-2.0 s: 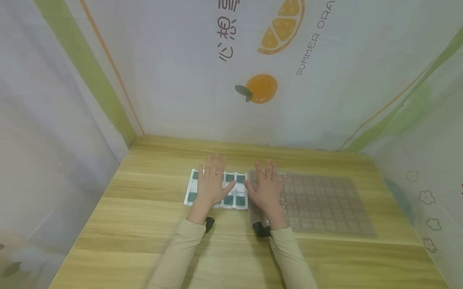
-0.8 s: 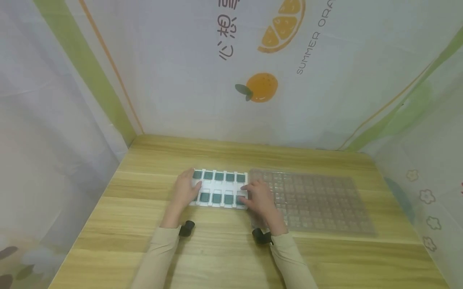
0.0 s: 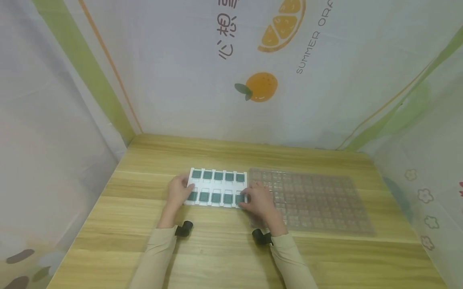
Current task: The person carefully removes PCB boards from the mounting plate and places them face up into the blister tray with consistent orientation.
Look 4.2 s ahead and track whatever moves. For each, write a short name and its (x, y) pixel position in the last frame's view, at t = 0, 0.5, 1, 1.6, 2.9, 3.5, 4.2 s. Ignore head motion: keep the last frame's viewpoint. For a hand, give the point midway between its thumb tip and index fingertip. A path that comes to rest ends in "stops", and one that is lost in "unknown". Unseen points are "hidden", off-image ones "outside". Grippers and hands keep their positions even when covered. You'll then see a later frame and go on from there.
small green square PCB: (239, 199) (239, 199) (240, 197) (247, 190) (256, 174) stops
right hand: (236, 201) (236, 201) (237, 200) (243, 192) (252, 176) stops

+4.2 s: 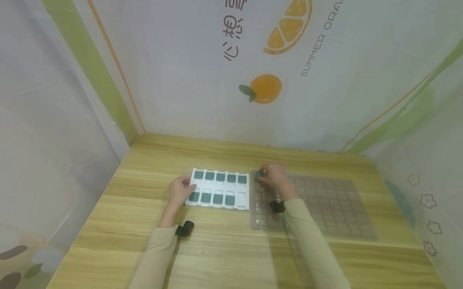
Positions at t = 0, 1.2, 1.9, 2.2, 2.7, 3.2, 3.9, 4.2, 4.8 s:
right hand: (256, 176) (254, 179) (247, 188) (244, 190) (240, 194) (233, 197) (227, 201) stops

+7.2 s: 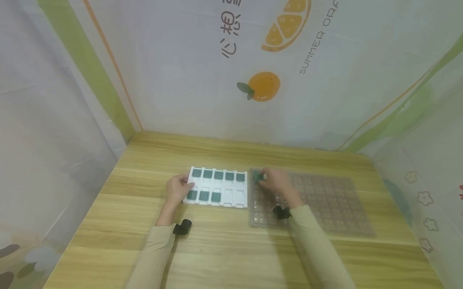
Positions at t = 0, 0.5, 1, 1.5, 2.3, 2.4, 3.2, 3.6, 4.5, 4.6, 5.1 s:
right hand: (256, 179) (262, 176) (264, 175) (264, 175) (264, 175) (264, 175) (260, 177) (253, 179) (239, 185) (237, 186) (231, 188)

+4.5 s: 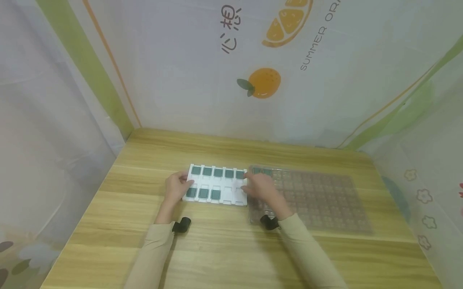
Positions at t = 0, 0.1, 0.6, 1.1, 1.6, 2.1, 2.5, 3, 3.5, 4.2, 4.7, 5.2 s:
small green square PCB: (215, 194) (215, 194) (215, 194) (215, 194) (215, 194) (215, 194) (215, 194) (215, 194) (216, 193) (221, 188) (228, 185) (237, 183)
right hand: (238, 183) (237, 184) (231, 186) (225, 188) (219, 190) (216, 194) (213, 195) (212, 195) (213, 194) (219, 189) (225, 186) (233, 185)

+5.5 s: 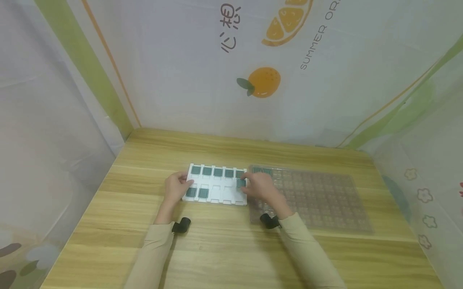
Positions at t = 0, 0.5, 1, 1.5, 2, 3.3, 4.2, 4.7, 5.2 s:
small green square PCB: (241, 183) (250, 182) (259, 177) (269, 174) (277, 172) stops
right hand: (238, 185) (246, 183) (255, 179) (268, 176) (275, 173) (276, 173) (272, 174) (269, 176) (265, 177)

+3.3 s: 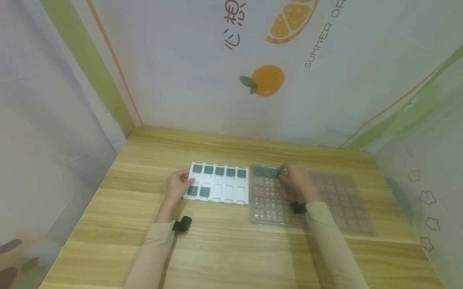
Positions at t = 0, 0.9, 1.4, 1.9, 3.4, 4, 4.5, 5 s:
right hand: (277, 173) (274, 174) (271, 175) (267, 176) (236, 182) (223, 184) (211, 187) (204, 190)

